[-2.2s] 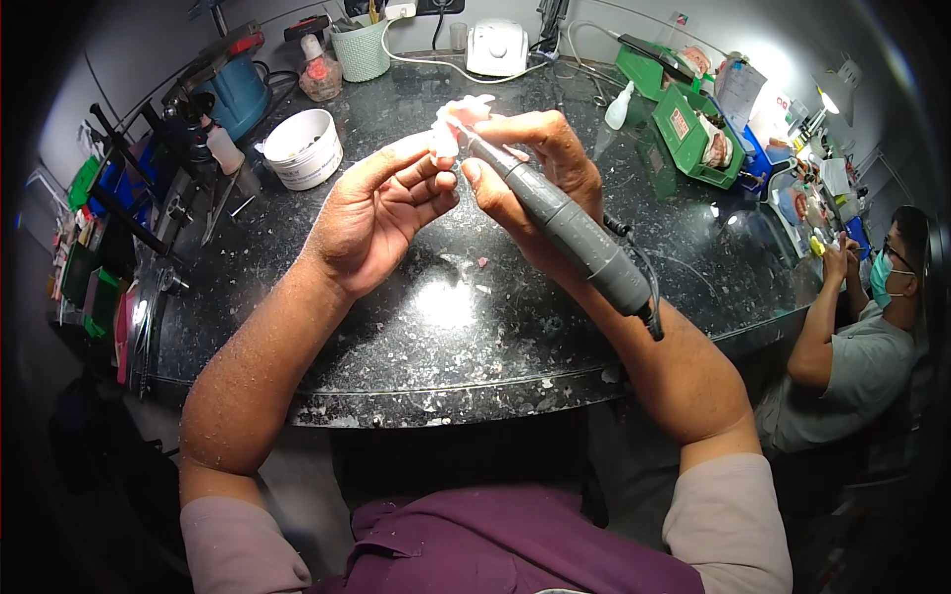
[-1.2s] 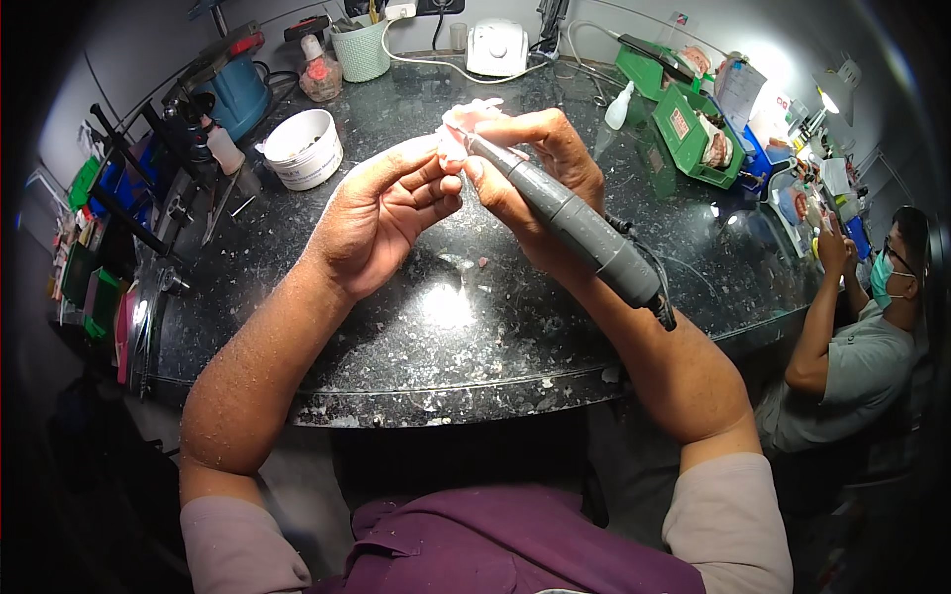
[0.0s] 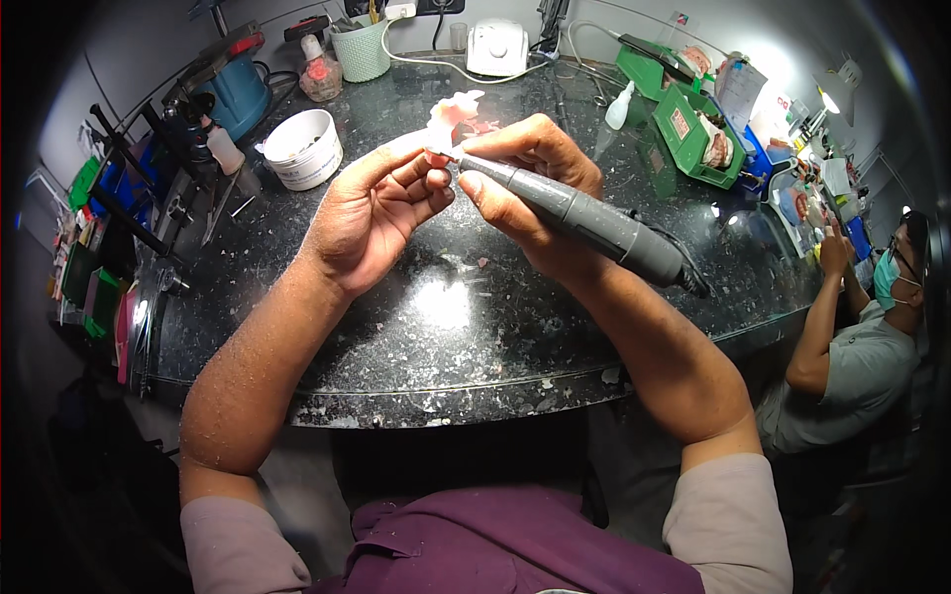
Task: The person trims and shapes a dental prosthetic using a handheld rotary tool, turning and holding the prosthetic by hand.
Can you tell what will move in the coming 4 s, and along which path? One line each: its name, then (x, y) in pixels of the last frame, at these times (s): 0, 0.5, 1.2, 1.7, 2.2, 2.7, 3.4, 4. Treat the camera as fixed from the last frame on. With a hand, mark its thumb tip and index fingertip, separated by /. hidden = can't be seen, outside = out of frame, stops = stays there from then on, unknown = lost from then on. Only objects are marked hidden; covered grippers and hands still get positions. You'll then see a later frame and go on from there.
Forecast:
pink dental prosthetic: (446, 123) (430, 112) (438, 122) (438, 136) (461, 135) (444, 113) stops
gray handheld rotary tool: (575, 214) (590, 210) (594, 174) (600, 179) (569, 214) (597, 190) stops
left hand: (392, 137)/(431, 141) (388, 133)/(429, 131) (420, 146)/(433, 139) (427, 142)/(445, 140) (450, 151)/(457, 138) (433, 144)/(423, 114) (436, 148)/(433, 116) (438, 155)/(436, 118)
right hand: (464, 189)/(471, 151) (482, 172)/(491, 141) (484, 143)/(494, 108) (497, 130)/(516, 98) (468, 159)/(493, 116) (494, 139)/(497, 111) (492, 140)/(499, 132) (482, 149)/(488, 135)

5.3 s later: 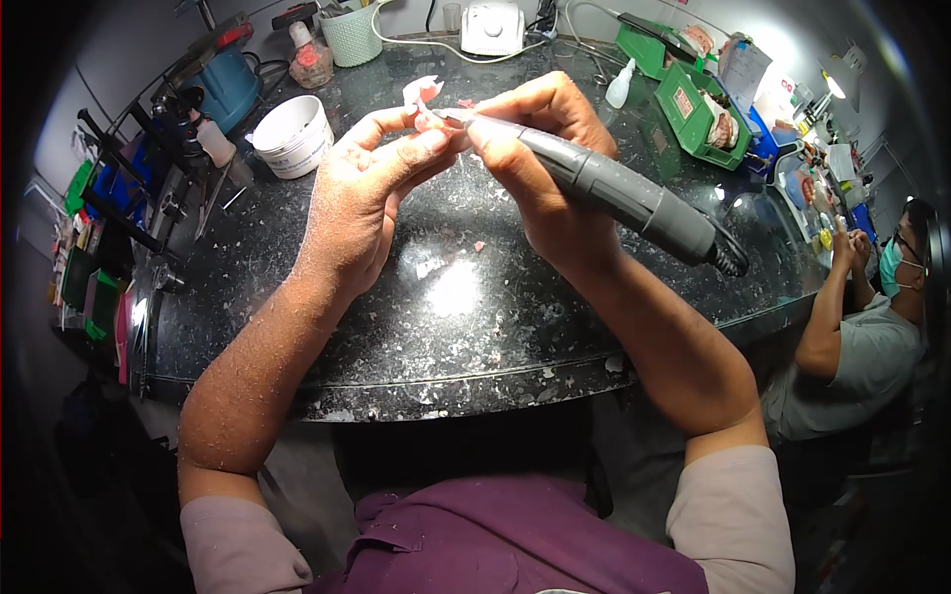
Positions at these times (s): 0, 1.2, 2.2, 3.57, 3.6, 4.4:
pink dental prosthetic: (423, 107) (428, 111) (413, 140) (428, 138) (429, 138) (438, 143)
gray handheld rotary tool: (597, 183) (588, 178) (592, 166) (573, 192) (570, 192) (560, 188)
left hand: (433, 129)/(435, 111) (408, 116)/(414, 86) (436, 149)/(422, 116) (441, 145)/(424, 133) (441, 145)/(425, 133) (414, 127)/(427, 116)
right hand: (476, 132)/(489, 114) (472, 119)/(488, 82) (467, 129)/(479, 123) (447, 160)/(463, 134) (445, 163)/(459, 136) (453, 141)/(468, 99)

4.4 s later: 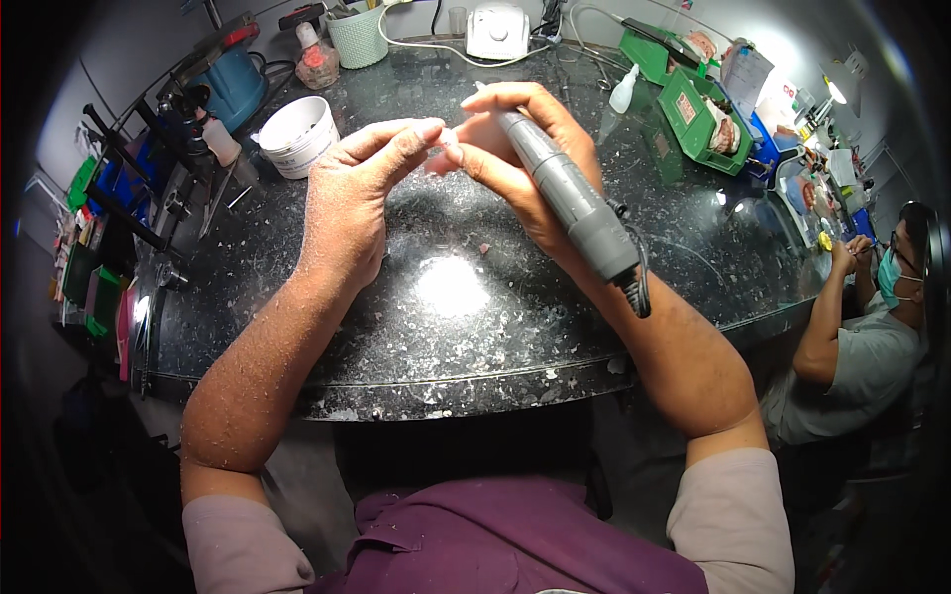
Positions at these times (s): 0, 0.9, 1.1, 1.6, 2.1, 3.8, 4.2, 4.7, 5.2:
pink dental prosthetic: (444, 146) (469, 143) (449, 122) (464, 117) (452, 110) (375, 499) (363, 506) (414, 158) (417, 133)
gray handheld rotary tool: (565, 192) (588, 164) (592, 145) (593, 165) (596, 165) (561, 167) (579, 172) (605, 169) (551, 209)
left hand: (422, 130)/(434, 119) (444, 136)/(442, 120) (424, 126)/(420, 116) (441, 143)/(441, 112) (428, 127)/(428, 111) (143, 411)/(151, 394) (382, 506)/(371, 483) (405, 143)/(405, 128) (416, 149)/(408, 117)
right hand: (460, 144)/(475, 103) (478, 119)/(486, 88) (484, 124)/(492, 84) (486, 118)/(503, 70) (487, 121)/(502, 79) (454, 148)/(453, 125) (467, 147)/(467, 121) (499, 115)/(481, 101) (452, 166)/(467, 137)

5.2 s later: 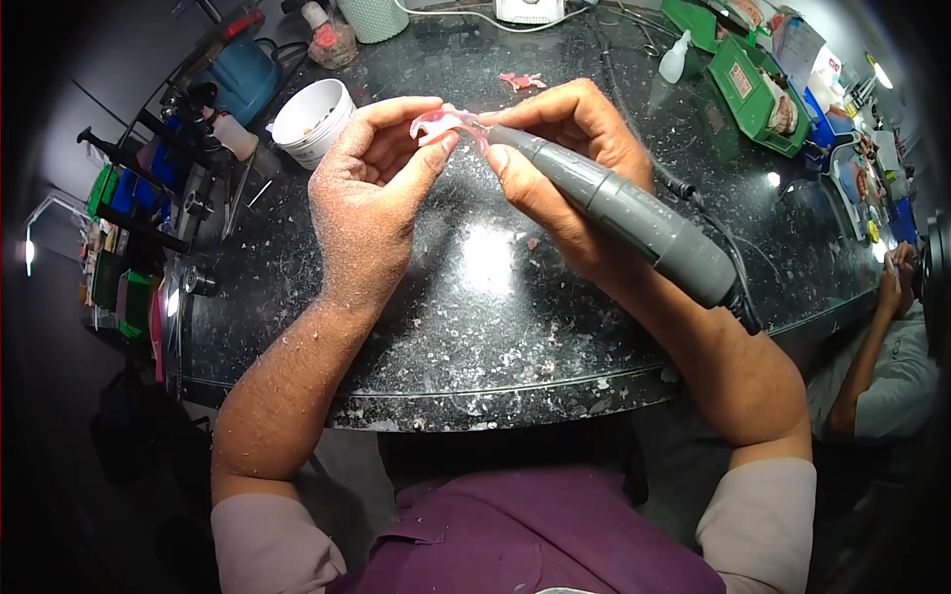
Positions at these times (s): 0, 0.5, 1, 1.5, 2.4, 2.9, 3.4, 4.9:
pink dental prosthetic: (449, 123) (456, 143) (465, 147) (468, 143) (456, 135) (465, 143) (471, 136) (464, 120)
gray handheld rotary tool: (612, 211) (603, 234) (598, 237) (595, 227) (598, 234) (596, 238) (597, 232) (631, 194)
left hand: (450, 137)/(437, 100) (458, 147)/(448, 118) (461, 153)/(457, 144) (465, 147)/(455, 150) (453, 147)/(441, 121) (463, 152)/(447, 140) (468, 147)/(452, 149) (434, 132)/(446, 115)
right hand: (494, 160)/(509, 124) (481, 195)/(489, 148) (477, 194)/(488, 156) (485, 181)/(494, 143) (479, 185)/(488, 143) (480, 189)/(484, 146) (485, 183)/(494, 142) (515, 134)/(520, 100)

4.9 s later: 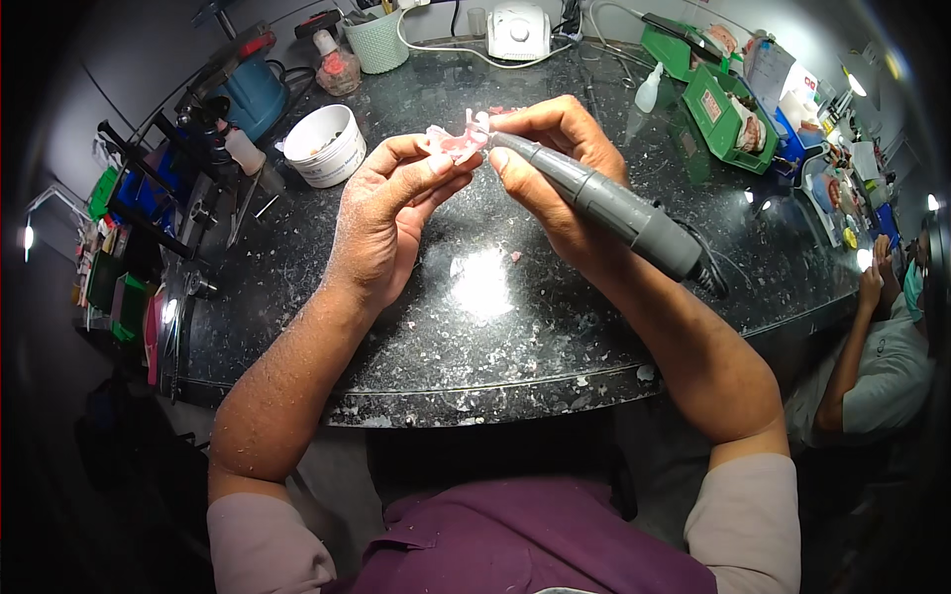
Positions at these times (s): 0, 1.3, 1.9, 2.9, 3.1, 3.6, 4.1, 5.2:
gray handheld rotary tool: (597, 203) (573, 240) (556, 246) (561, 242) (570, 237) (593, 223) (611, 204) (585, 230)
left hand: (432, 152)/(442, 140) (458, 175)/(446, 166) (454, 177)/(446, 166) (452, 174)/(446, 159) (460, 173)/(449, 158) (465, 184)/(446, 163) (455, 178)/(455, 159) (456, 173)/(440, 160)
right hand: (499, 155)/(504, 126) (469, 199)/(482, 157) (461, 191)/(475, 157) (463, 193)/(474, 152) (471, 191)/(484, 145) (487, 175)/(495, 138) (493, 170)/(504, 145) (477, 185)/(490, 143)

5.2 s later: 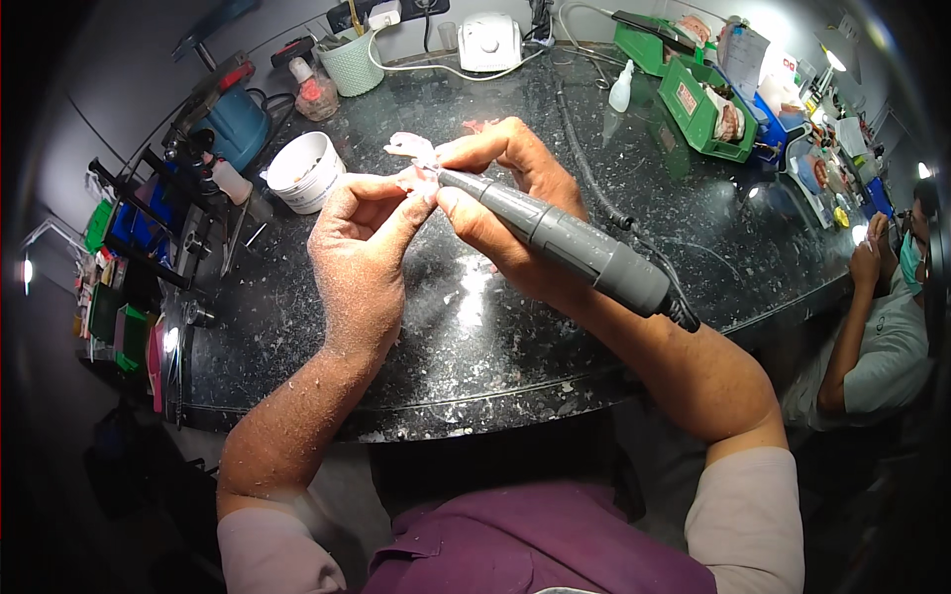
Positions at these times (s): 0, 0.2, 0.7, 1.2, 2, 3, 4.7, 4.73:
gray handheld rotary tool: (556, 239) (551, 246) (537, 265) (589, 207) (556, 248) (558, 250) (567, 239) (568, 238)
left hand: (426, 193)/(410, 182) (424, 193)/(409, 180) (418, 195)/(408, 180) (428, 199)/(415, 178) (431, 188)/(420, 160) (432, 197)/(418, 166) (411, 191)/(397, 164) (411, 191)/(398, 163)
right hand: (444, 205)/(456, 161) (441, 214)/(451, 168) (430, 227)/(437, 177) (470, 159)/(477, 120) (454, 188)/(457, 144) (440, 208)/(453, 160) (460, 198)/(459, 156) (461, 198)/(458, 156)

